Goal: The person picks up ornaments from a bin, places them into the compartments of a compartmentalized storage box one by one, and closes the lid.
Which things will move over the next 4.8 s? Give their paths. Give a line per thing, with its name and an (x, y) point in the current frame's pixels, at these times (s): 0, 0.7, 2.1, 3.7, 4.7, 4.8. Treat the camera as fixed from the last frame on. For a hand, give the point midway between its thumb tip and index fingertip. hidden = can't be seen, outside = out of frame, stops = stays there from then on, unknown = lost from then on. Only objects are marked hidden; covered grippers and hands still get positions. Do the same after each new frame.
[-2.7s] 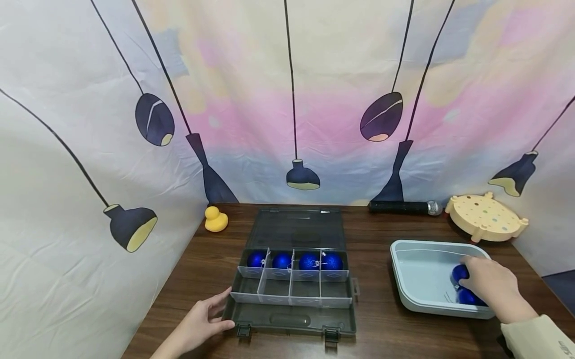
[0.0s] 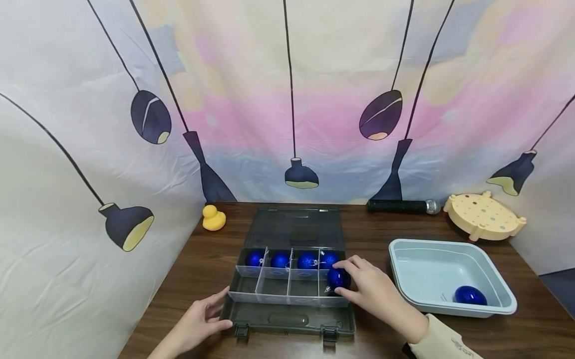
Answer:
shiny blue ball ornament: (468, 297) (468, 297) hidden hidden (414, 255) (410, 256)
right hand: (327, 279) (325, 284) (435, 278) unknown

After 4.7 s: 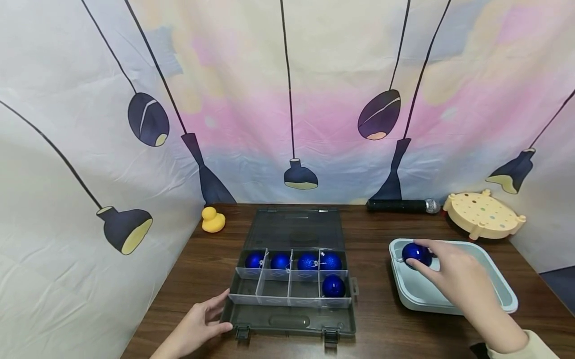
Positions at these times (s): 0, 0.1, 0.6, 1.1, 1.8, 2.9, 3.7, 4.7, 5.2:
shiny blue ball ornament: (415, 255) (410, 256) (377, 262) (356, 265) (326, 278) (306, 284) stops
right hand: (405, 252) (399, 252) (367, 260) (344, 263) (310, 278) (292, 286) (291, 290) (323, 262) (336, 250)

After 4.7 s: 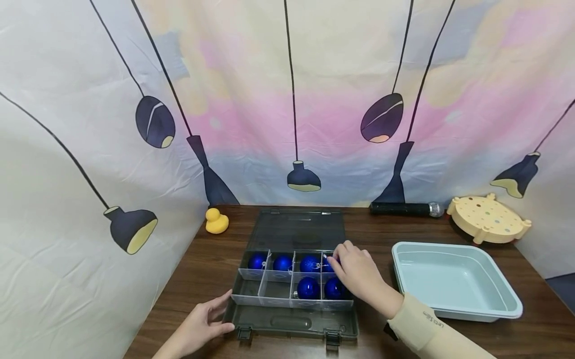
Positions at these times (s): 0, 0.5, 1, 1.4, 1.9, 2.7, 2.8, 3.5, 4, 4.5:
translucent gray storage box lid: (297, 230) (297, 230) (297, 230) (297, 230) (297, 230) (297, 230) (297, 230) (297, 232) (298, 226) (296, 217)
right hand: (325, 263) (338, 252) (339, 255) (340, 256) (340, 255) (340, 253) (340, 253) (340, 253) stops

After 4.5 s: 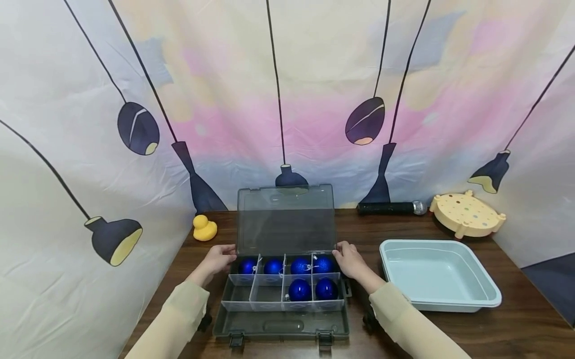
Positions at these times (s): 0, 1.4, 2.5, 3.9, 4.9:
translucent gray storage box lid: (286, 219) (280, 238) (281, 284) (283, 291) (284, 292)
left hand: (227, 253) (213, 246) (210, 284) (211, 324) (216, 339)
right hand: (329, 249) (333, 239) (339, 287) (329, 318) (326, 329)

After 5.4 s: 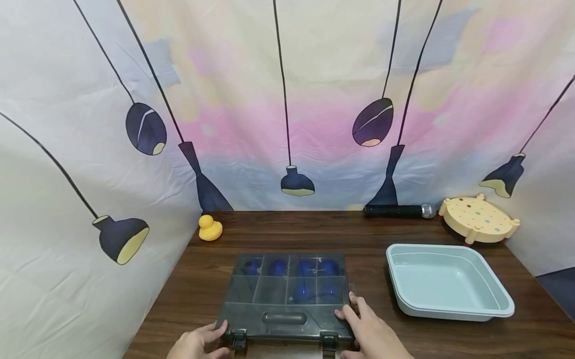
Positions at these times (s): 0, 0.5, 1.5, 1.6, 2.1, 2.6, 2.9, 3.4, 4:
right hand: (329, 336) (328, 334) (330, 320) (328, 328) (327, 332) (328, 334) (325, 331) stops

